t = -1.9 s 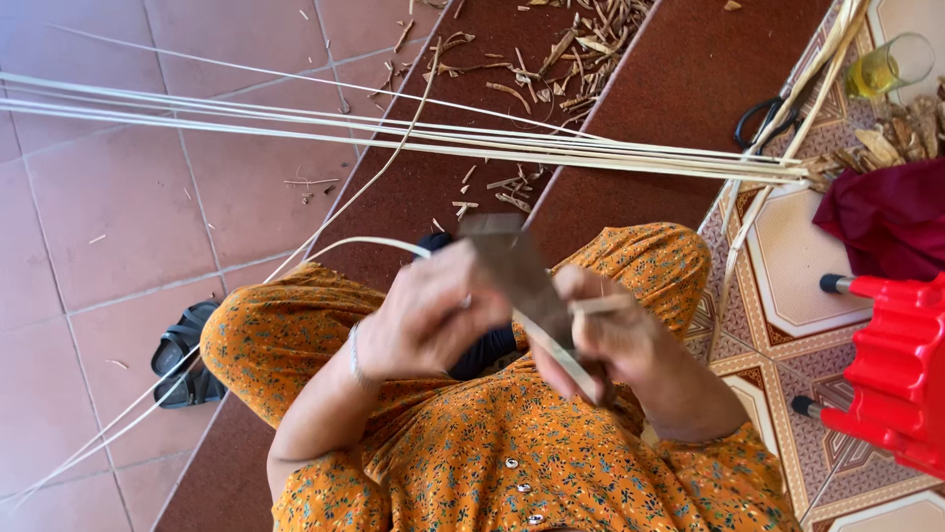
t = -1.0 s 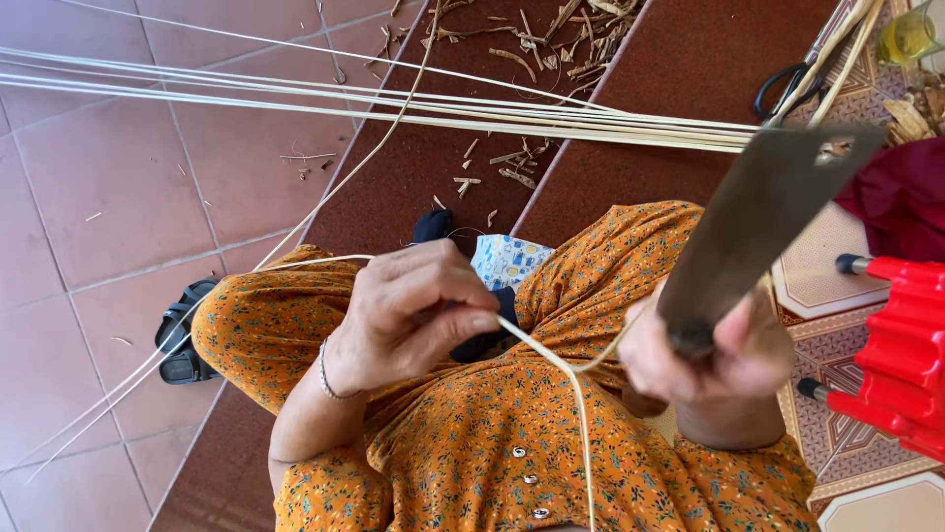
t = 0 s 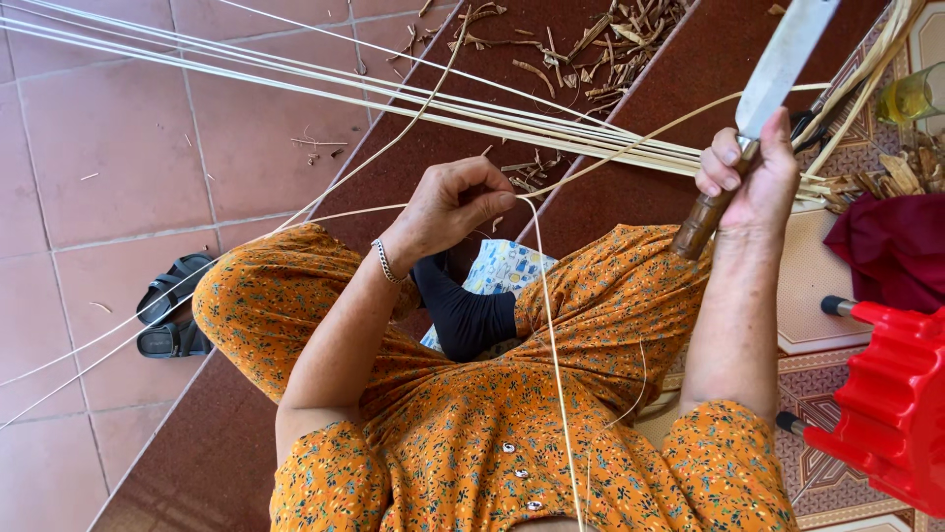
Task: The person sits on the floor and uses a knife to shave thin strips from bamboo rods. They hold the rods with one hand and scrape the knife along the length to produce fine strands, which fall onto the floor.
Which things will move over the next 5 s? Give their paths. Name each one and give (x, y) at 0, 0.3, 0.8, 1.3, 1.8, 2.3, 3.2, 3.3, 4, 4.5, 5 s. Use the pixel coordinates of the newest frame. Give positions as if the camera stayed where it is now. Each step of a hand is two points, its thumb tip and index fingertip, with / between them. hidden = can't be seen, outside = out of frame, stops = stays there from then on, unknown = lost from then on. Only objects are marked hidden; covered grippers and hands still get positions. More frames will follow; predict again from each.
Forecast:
cleaver knife with wooden handle: (753, 126) (647, 211) (582, 174) (593, 140) (604, 135) (559, 161) (459, 385) (463, 417) (542, 312) (690, 159) (664, 112)
long split bamboo strip: (523, 197) (524, 184) (518, 178) (493, 164) (472, 164) (479, 153) (503, 381) (505, 406) (536, 332) (511, 206) (492, 177)
left hand: (510, 205)/(503, 201) (513, 187)/(505, 184) (506, 183)/(502, 182) (484, 169)/(482, 172) (467, 169)/(464, 170) (471, 160)/(470, 165) (488, 375)/(469, 338) (475, 404)/(457, 355) (469, 289)/(454, 269) (502, 212)/(491, 206) (486, 181)/(479, 178)
right hand: (799, 117)/(758, 109) (677, 220)/(617, 170) (600, 169)/(566, 174) (609, 124)/(578, 128) (622, 117)/(592, 121) (573, 144)/(534, 149) (581, 388)/(498, 373) (581, 410)/(491, 393) (648, 354)/(566, 340) (728, 165)/(661, 149) (696, 96)/(645, 99)

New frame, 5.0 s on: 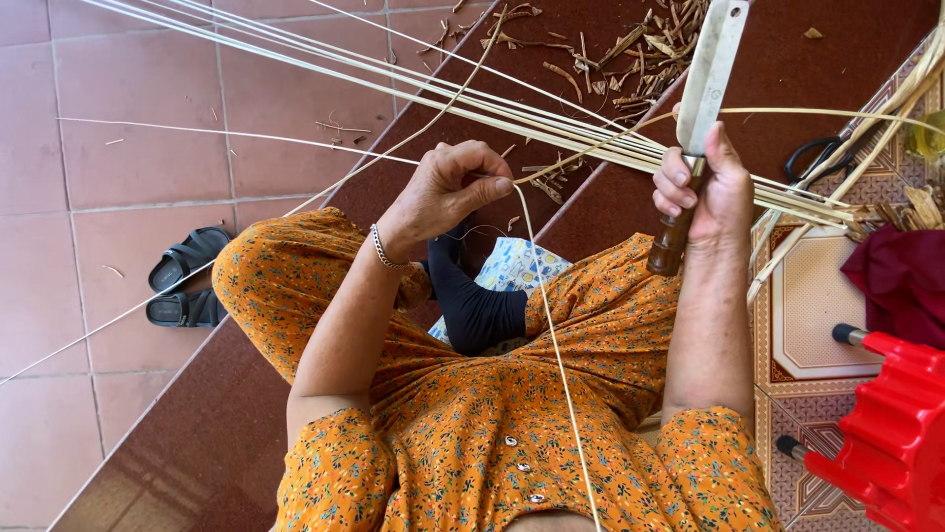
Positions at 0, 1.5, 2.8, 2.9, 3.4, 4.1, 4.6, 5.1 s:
cleaver knife with wooden handle: (694, 136) (575, 155) (580, 163) (576, 163) (555, 233) (450, 513) (612, 257) (638, 185)
long split bamboo strip: (515, 183) (505, 162) (486, 140) (507, 139) (535, 236) (437, 508) (489, 314) (500, 263)
left hand: (510, 187)/(503, 183) (499, 166)/(498, 168) (475, 146)/(475, 147) (494, 149)/(494, 148) (520, 243)/(507, 234) (415, 509)/(415, 443) (483, 319)/(474, 292) (485, 279)/(477, 267)
right hand: (728, 122)/(675, 120) (590, 135)/(564, 142) (601, 149)/(555, 138) (601, 152)/(549, 140) (590, 257)/(549, 256) (531, 503)/(459, 487) (654, 274)/(581, 275) (674, 180)/(610, 186)

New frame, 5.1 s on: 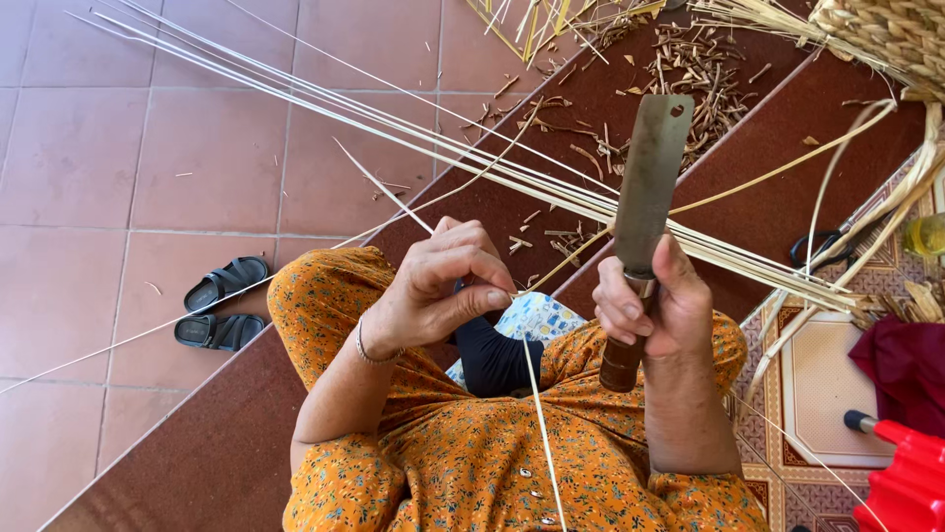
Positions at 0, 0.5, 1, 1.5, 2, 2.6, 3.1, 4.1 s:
cleaver knife with wooden handle: (639, 241) (639, 206) (642, 191) (539, 252) (541, 227) (557, 223) (521, 245) (541, 241)
long split bamboo strip: (520, 296) (509, 259) (493, 244) (506, 240) (497, 236) (480, 241) (501, 239) (486, 244)
left hand: (507, 305)/(501, 295) (489, 259)/(485, 257) (484, 249)/(484, 249) (496, 240)/(495, 238) (488, 242)/(491, 239) (473, 243)/(476, 243) (491, 243)/(491, 237) (484, 253)/(484, 245)
right hand: (670, 240)/(616, 240) (668, 191)/(621, 184) (663, 171)/(626, 169) (564, 251)/(521, 227) (559, 204)/(512, 215) (573, 198)/(532, 209) (534, 243)/(508, 239) (551, 223)/(529, 236)

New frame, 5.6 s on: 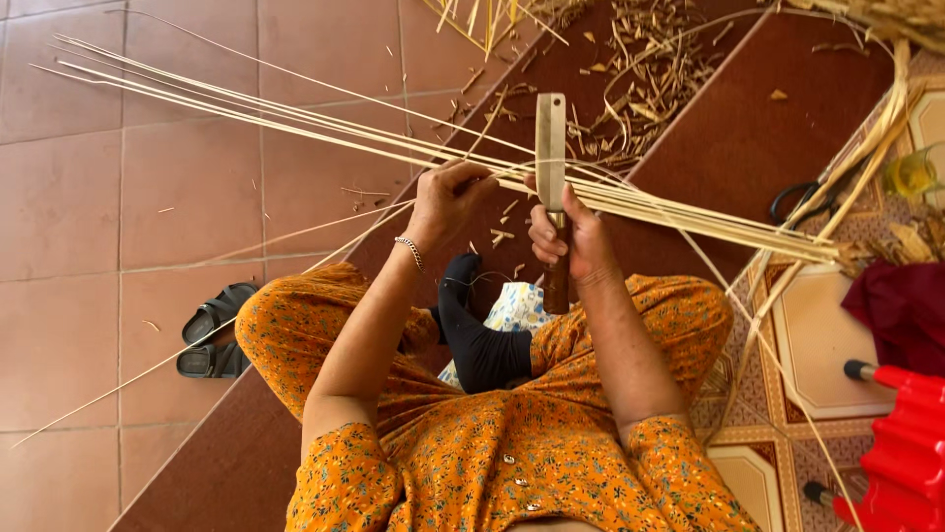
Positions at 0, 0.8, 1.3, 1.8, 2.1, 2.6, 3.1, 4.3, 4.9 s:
cleaver knife with wooden handle: (551, 199) (535, 211) (535, 221) (537, 227) (530, 245) (528, 203) (658, 174) (577, 177) (546, 184)
long split bamboo strip: (499, 173) (506, 201) (503, 216) (478, 175) (492, 168) (521, 198) (534, 214) (414, 206) (132, 302)
left hand: (489, 184)/(485, 173) (499, 202)/(497, 197) (499, 212)/(492, 210) (469, 179)/(468, 176) (478, 174)/(478, 167) (516, 195)/(518, 185) (535, 211)/(535, 208) (451, 206)/(455, 201) (141, 315)/(140, 310)
right hand: (572, 184)/(524, 181) (560, 205)/(510, 193) (561, 220)/(508, 206) (557, 223)/(511, 204) (544, 257)/(536, 208) (535, 231)/(539, 188) (656, 168)/(641, 169) (603, 161)/(537, 158) (560, 167)/(526, 180)

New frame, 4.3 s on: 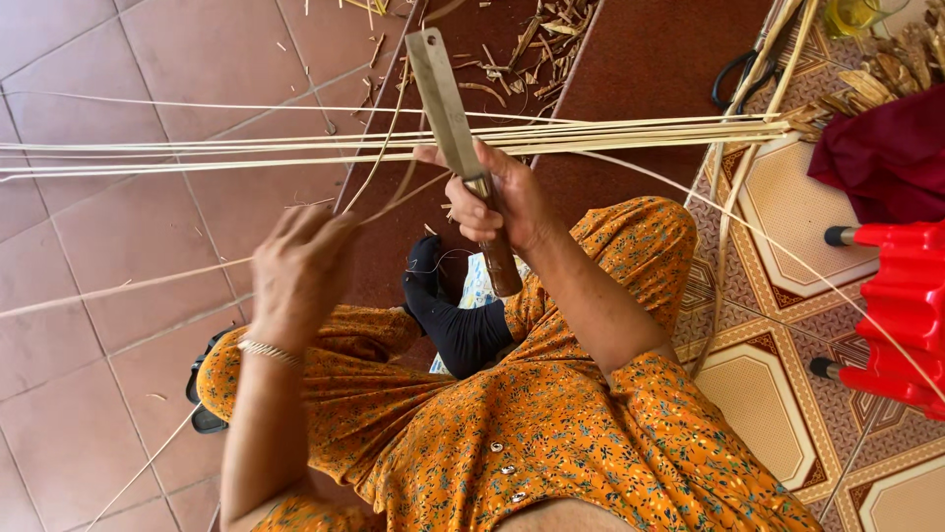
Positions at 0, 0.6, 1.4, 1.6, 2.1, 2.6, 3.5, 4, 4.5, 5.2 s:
cleaver knife with wooden handle: (465, 163) (460, 169) (514, 99) (515, 101) (498, 92) (508, 77) (613, 67) (582, 70) (527, 90) (522, 98)
long split bamboo strip: (359, 223) (110, 408) (319, 236) (319, 236) (319, 236) (319, 236) (387, 174) (285, 303) (248, 372) (166, 530)
left hand: (351, 232)/(352, 226) (93, 432)/(91, 428) (198, 529)/(152, 523) (189, 390)/(158, 374) (328, 156)/(316, 142) (334, 135)/(337, 138) (378, 179)/(372, 180) (87, 338)/(80, 335) outside (205, 515)/(200, 496)
right hand: (483, 140)/(420, 155) (466, 149)/(441, 171) (525, 58)/(493, 76) (525, 69)/(498, 83) (504, 75)/(482, 86) (515, 65)/(494, 77) (636, 52)/(602, 49) (589, 30)/(571, 32) (514, 37)/(511, 48) (501, 59)/(503, 70)

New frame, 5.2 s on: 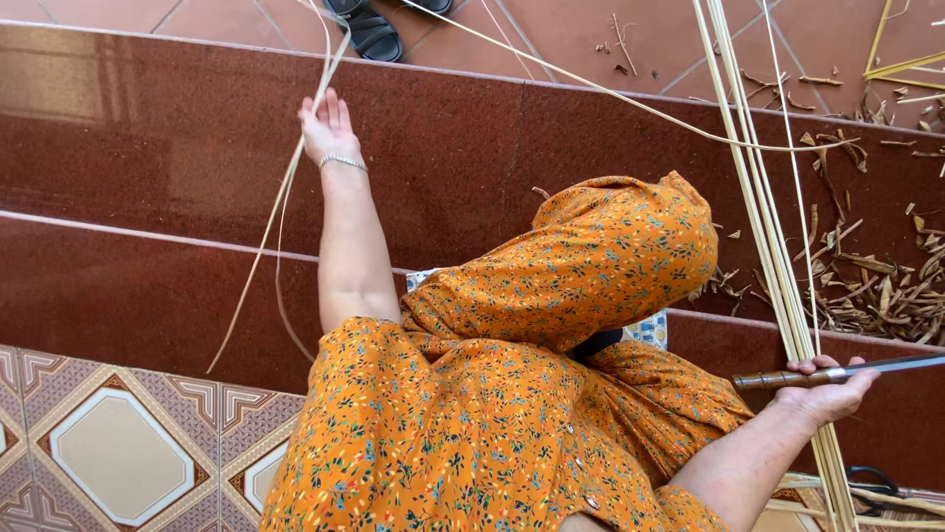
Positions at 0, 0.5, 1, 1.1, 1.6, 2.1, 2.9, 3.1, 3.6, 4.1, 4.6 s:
cleaver knife with wooden handle: (842, 374) (836, 377) (836, 374) (838, 375) (823, 405) (843, 428) outside outside outside outside (919, 526)
long split bamboo strip: (310, 121) (299, 156) (363, 183) (707, 133) stops
long thin bamboo strip: (605, 90) (605, 90) (605, 90) (605, 90) (589, 128) (645, 168) outside (907, 262) (798, 263) (815, 323) (855, 341)
left hand: (274, 88)/(290, 70) (263, 140)/(275, 132) (290, 157)/(318, 144) (321, 155)/(344, 152) (627, 154)/(630, 134) (722, 206)/(732, 200) (932, 477)/outside (873, 372)/(875, 372) (866, 379)/(865, 371) (906, 435)/(906, 425) (888, 450)/(885, 444)
right hand: (905, 359)/(872, 346) (899, 365)/(866, 352) (894, 361)/(864, 347) (897, 364)/(868, 348) (859, 411)/(839, 387) (879, 440)/(858, 404) outside outside outside outside outside/(916, 469)

